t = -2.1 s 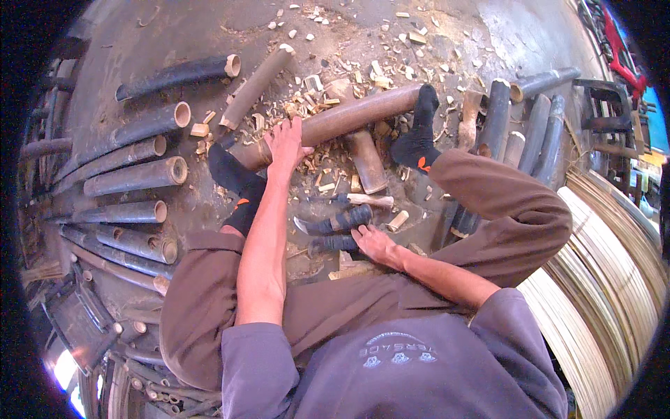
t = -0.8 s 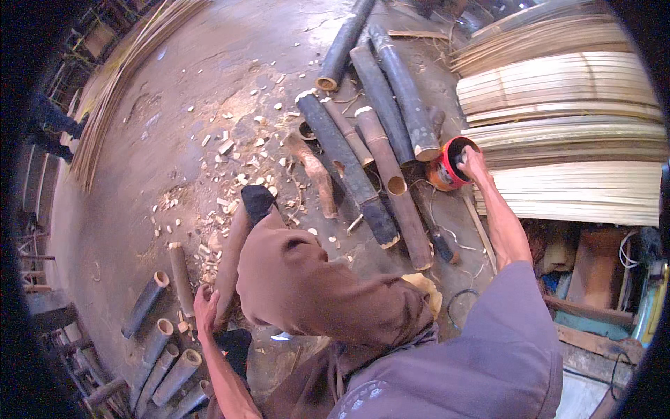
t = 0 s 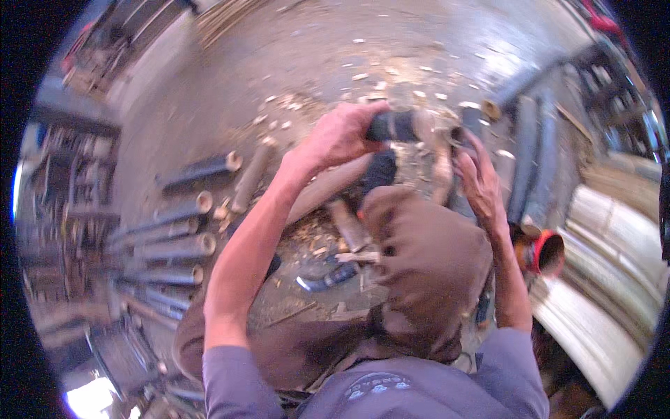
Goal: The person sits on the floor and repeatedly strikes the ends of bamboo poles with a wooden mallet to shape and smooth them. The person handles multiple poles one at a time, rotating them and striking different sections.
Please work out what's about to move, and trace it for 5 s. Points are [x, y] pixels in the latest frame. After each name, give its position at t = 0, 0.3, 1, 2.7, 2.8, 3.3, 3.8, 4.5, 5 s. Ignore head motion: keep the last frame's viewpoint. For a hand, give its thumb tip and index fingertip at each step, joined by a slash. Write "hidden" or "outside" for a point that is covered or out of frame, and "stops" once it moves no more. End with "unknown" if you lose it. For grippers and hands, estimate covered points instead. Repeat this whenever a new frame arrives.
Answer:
chisel with black wrapped handle: [385, 127] [223, 141] [355, 175] [347, 176] [349, 175] [345, 183] [241, 187] [265, 227] hidden
curved wooden mallet: [442, 173] [442, 173] [587, 117] [536, 119] [352, 186] [348, 178] [289, 123] [213, 185] [125, 220]
left hand: [384, 150]/[390, 115] [236, 138]/[233, 136] [369, 184]/[354, 162] [360, 184]/[345, 167] [361, 184]/[347, 169] [358, 187]/[345, 173] [248, 179]/[244, 172] [275, 221]/[266, 219] [286, 216]/[272, 207]
right hand: [457, 162]/[465, 137] [455, 219]/[466, 206] [607, 156]/[597, 140] [469, 134]/[485, 129] [442, 154]/[457, 146] [374, 215]/[396, 189] [324, 176]/[342, 121] [251, 230]/[235, 174] [176, 263]/[131, 221]

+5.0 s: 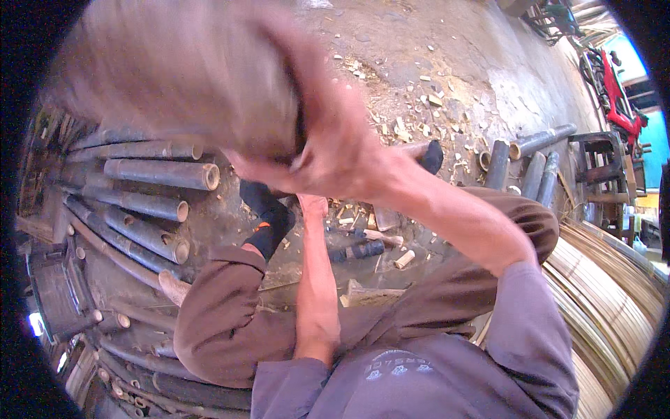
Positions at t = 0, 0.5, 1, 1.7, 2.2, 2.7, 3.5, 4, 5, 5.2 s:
chisel with black wrapped handle: hidden hidden hidden [324, 180] [338, 172] [424, 170] [414, 157] [405, 160] [314, 161] [318, 169]
curved wooden mallet: [173, 79] [92, 135] [178, 159] [223, 127] [334, 112] [521, 162] [557, 192] [443, 160] [390, 107] [369, 88]
left hand: [324, 173]/[305, 160] [327, 169]/[303, 162] [329, 170]/[308, 163] [335, 174]/[319, 164] [354, 167]/[342, 161] [433, 180]/[427, 161] [422, 170]/[418, 149] [414, 171]/[411, 151] [331, 157]/[318, 149] [334, 167]/[323, 160]
right hand: [264, 162]/[259, 55] [169, 172]/[154, 95] [241, 157]/[219, 109] [276, 154]/[253, 104] [395, 160]/[388, 110] [503, 200]/[524, 185] [496, 191]/[504, 191] [481, 183]/[491, 180] [402, 160]/[423, 126] [386, 145]/[408, 103]

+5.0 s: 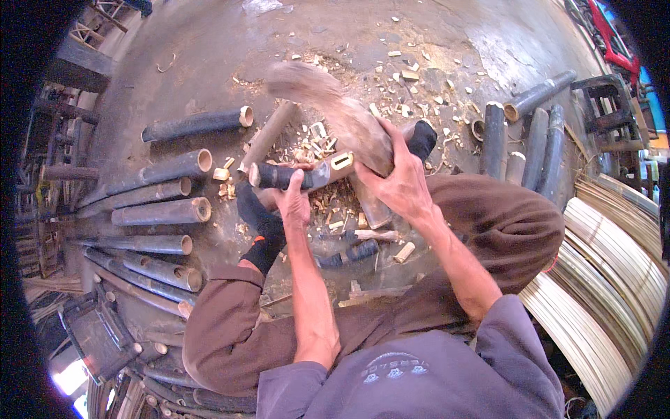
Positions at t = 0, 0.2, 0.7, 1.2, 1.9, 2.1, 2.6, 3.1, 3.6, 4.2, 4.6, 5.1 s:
chisel with black wrapped handle: [287, 177] [296, 182] [295, 186] [316, 185] [304, 176] [305, 174] [307, 171] [327, 152] [398, 148] [386, 141] [386, 144] [281, 139]
curved wooden mallet: [340, 110] [303, 101] [217, 157] [285, 169] [331, 104] [407, 109] [454, 123] [458, 122] [496, 150] [516, 130] [505, 115] [387, 123]
left hand: [303, 170]/[289, 163] [311, 177]/[300, 171] [317, 175]/[296, 165] [321, 175]/[303, 165] [318, 171]/[309, 165] [315, 170]/[310, 166] [317, 167]/[316, 165] [346, 157]/[338, 152] [414, 158]/[395, 142] [399, 149]/[386, 136] [399, 153]/[382, 136] [308, 140]/[298, 133]
right hand: [365, 166]/[385, 121] [336, 159]/[352, 104] [294, 179]/[275, 126] [299, 176]/[273, 148] [379, 157]/[382, 100] [433, 168]/[452, 116] [452, 178]/[475, 143] [452, 180]/[476, 148] [485, 190]/[507, 171] [484, 171]/[503, 161] [454, 169]/[475, 153] [391, 175]/[413, 141]

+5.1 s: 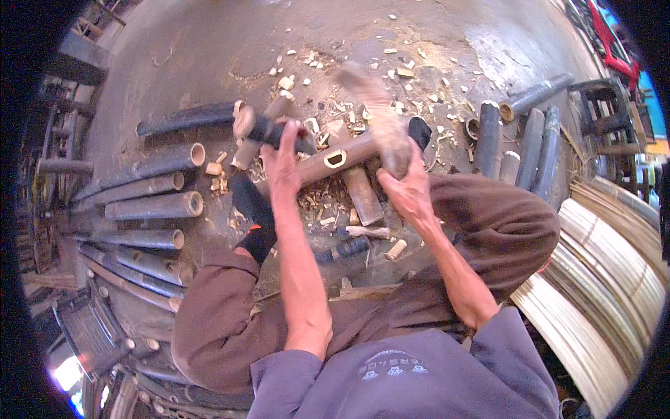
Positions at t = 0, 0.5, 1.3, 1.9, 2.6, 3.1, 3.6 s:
chisel with black wrapped handle: [274, 132] [294, 186] [401, 153] [384, 156] [391, 154] [381, 146] [380, 145]
curved wooden mallet: [381, 117] [235, 162] [471, 107] [421, 152] [496, 146] [437, 129] [514, 143]
left hand: [301, 133]/[291, 126] [313, 177]/[297, 173] [413, 164]/[398, 144] [397, 166]/[385, 147] [398, 167]/[391, 149] [395, 154]/[387, 131] [385, 158]/[379, 136]
right hand: [384, 170]/[407, 137] [288, 181]/[267, 136] [462, 161]/[492, 128] [427, 189]/[450, 172] [469, 192]/[497, 178] [430, 177]/[451, 164] [451, 171]/[468, 170]

